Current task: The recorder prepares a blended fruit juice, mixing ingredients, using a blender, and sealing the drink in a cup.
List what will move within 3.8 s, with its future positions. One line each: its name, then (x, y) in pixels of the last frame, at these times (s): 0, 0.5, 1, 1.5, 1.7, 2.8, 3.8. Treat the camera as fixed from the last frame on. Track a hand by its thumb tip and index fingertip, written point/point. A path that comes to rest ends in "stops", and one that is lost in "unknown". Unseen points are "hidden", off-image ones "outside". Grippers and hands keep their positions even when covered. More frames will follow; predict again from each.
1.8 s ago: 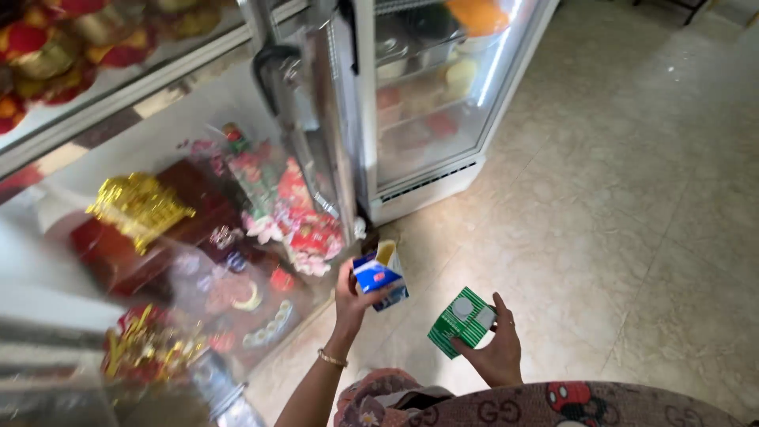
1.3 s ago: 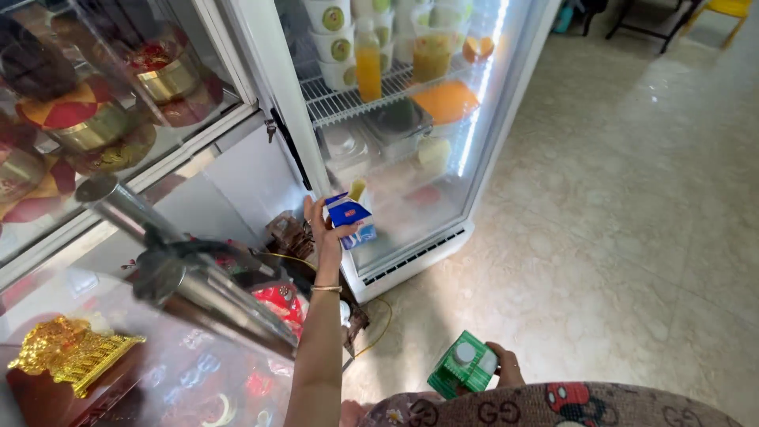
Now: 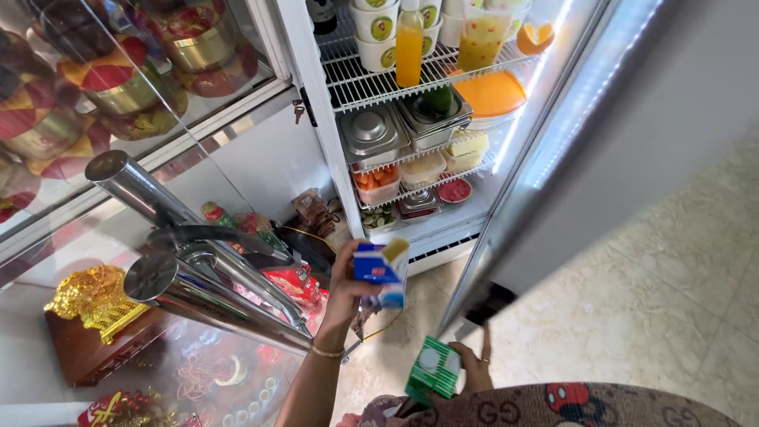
blue and white carton: (382, 273) (391, 114) (365, 37) (352, 39) (341, 43) hidden hidden
green milk carton: hidden hidden hidden (459, 166) (452, 165) (348, 22) (322, 19)
left hand: (374, 292)/(368, 243) (405, 128)/(361, 105) (375, 48)/(333, 25) (360, 61)/(342, 39) (374, 75)/(361, 61) (376, 73)/(362, 54) (344, 69)/(328, 47)

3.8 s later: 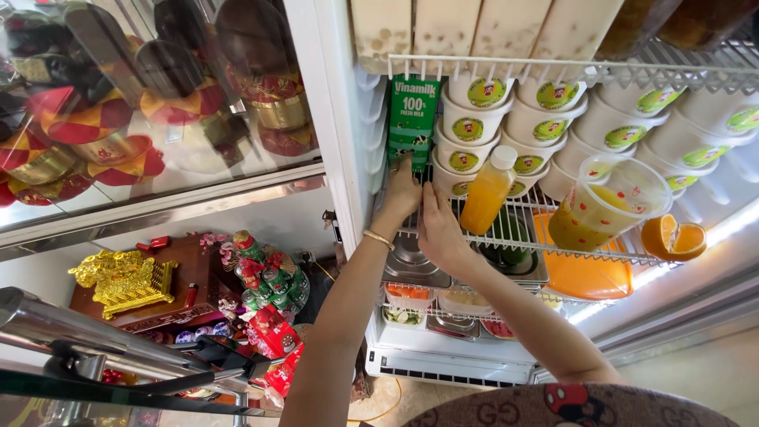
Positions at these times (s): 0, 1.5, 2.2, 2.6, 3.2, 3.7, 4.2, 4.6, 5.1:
green milk carton: (413, 122) hidden hidden hidden (432, 119) (432, 119) (432, 119) hidden hidden
glass fridge door: (700, 362) (700, 362) (700, 362) (700, 362) outside outside outside (383, 327) hidden
green avocado: hidden hidden outside outside outside (438, 201) (411, 204) hidden hidden
left hand: (414, 179)/(407, 151) outside outside unknown
right hand: (426, 222)/(430, 185) outside outside outside outside unknown

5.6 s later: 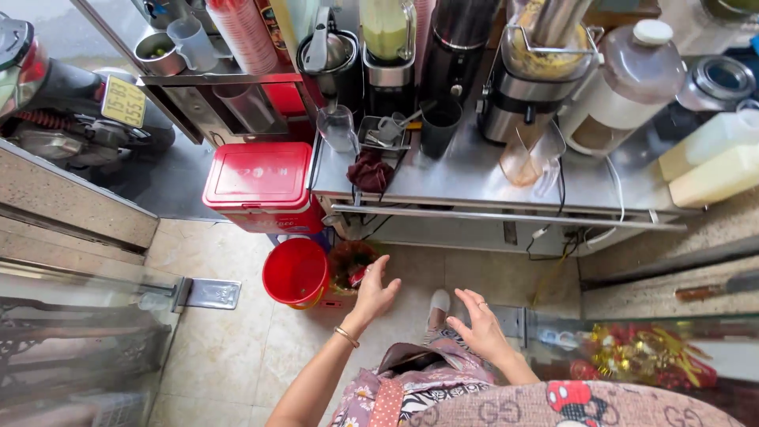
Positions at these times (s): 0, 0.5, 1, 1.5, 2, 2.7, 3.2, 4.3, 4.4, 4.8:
small clear measuring cup: (389, 128) (389, 128) (393, 125) (388, 110) (392, 113) (389, 118) (389, 116) outside outside outside
long metal spoon: (407, 120) (407, 120) (407, 120) (407, 120) (407, 120) (407, 120) (407, 120) (388, 1) outside outside
black plastic cup: (440, 125) (440, 125) (440, 125) (440, 125) (432, 121) (413, 107) (414, 103) (436, 83) stops
left hand: (398, 280)/(386, 254) (382, 146)/(370, 130) (382, 124)/(382, 118) (374, 112)/(374, 109) (379, 116)/(379, 112) (379, 122)/(378, 118) (378, 121)/(377, 117) outside outside outside
right hand: (450, 320)/(457, 289) (442, 138)/(454, 107) (405, 127)/(406, 119) (434, 130)/(442, 123) (427, 126)/(437, 118) (410, 114)/(420, 103) (413, 114)/(423, 104) outside outside outside

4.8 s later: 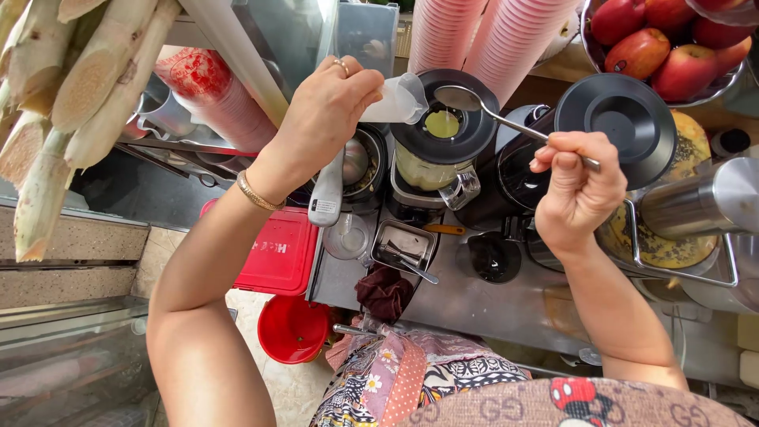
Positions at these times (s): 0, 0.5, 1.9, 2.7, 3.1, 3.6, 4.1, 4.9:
small clear measuring cup: (397, 100) (413, 103) (422, 104) (433, 97) (428, 80) (409, 237) stops
long metal spoon: (510, 123) (511, 134) (504, 142) (503, 148) (537, 123) (463, 251) (429, 238) (443, 233)
left hand: (378, 95)/(377, 87) (386, 102)/(396, 93) (396, 104)/(404, 98) (420, 103)/(423, 91) (401, 95)/(398, 83) (386, 245)/(387, 237) (395, 250)/(392, 237) (397, 305)/(392, 277)
right hand: (563, 150)/(559, 141) (550, 165)/(549, 156) (542, 176)/(542, 163) (535, 182)/(536, 171) (604, 168)/(594, 156) (489, 253)/(487, 248) (432, 234)/(430, 229) (456, 312)/(453, 293)

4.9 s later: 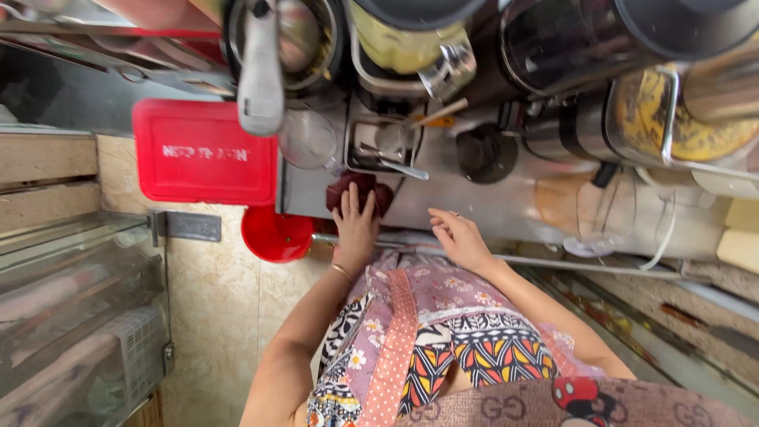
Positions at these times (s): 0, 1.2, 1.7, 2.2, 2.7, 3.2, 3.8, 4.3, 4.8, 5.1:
maroon cloth: (359, 193) (445, 199) (469, 236) (487, 246) (539, 269) (519, 271) (470, 276) (442, 225) (519, 225) (513, 229)
left hand: (377, 220)/(369, 191) (433, 216)/(438, 195) (442, 209)/(443, 203) (441, 229)/(444, 223) (420, 272)/(432, 237) (384, 248)/(386, 238) (461, 276)/(459, 249) (417, 251)/(408, 223) (432, 228)/(429, 200) (412, 205)/(408, 180)
right hand: (439, 227)/(436, 206) (583, 257)/(608, 251) (512, 262)/(523, 232) (509, 245)/(503, 225) (569, 261)/(575, 224) (581, 262)/(572, 256) (462, 250)/(449, 232) (444, 241)/(426, 222) (485, 242)/(484, 209) (449, 248)/(445, 223)

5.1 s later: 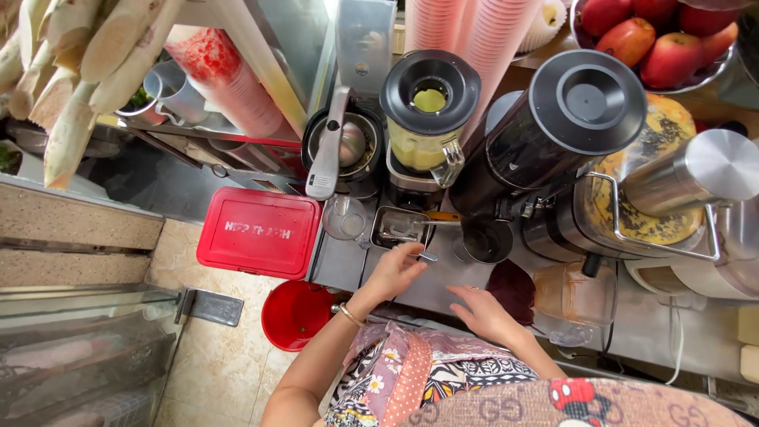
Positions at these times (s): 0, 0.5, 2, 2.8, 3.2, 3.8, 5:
left hand: (422, 264)/(420, 245) (370, 169)/(372, 166) (372, 159)/(374, 151) (412, 211)/(396, 171) (389, 146)/(376, 114) (425, 72)/(413, 39) (425, 74)/(405, 32)
right hand: (454, 309)/(450, 287) (435, 276)/(426, 260) (432, 276)/(424, 264) (451, 180)/(444, 180) (463, 161)/(447, 161) (459, 155)/(439, 156) (459, 158)/(440, 172)

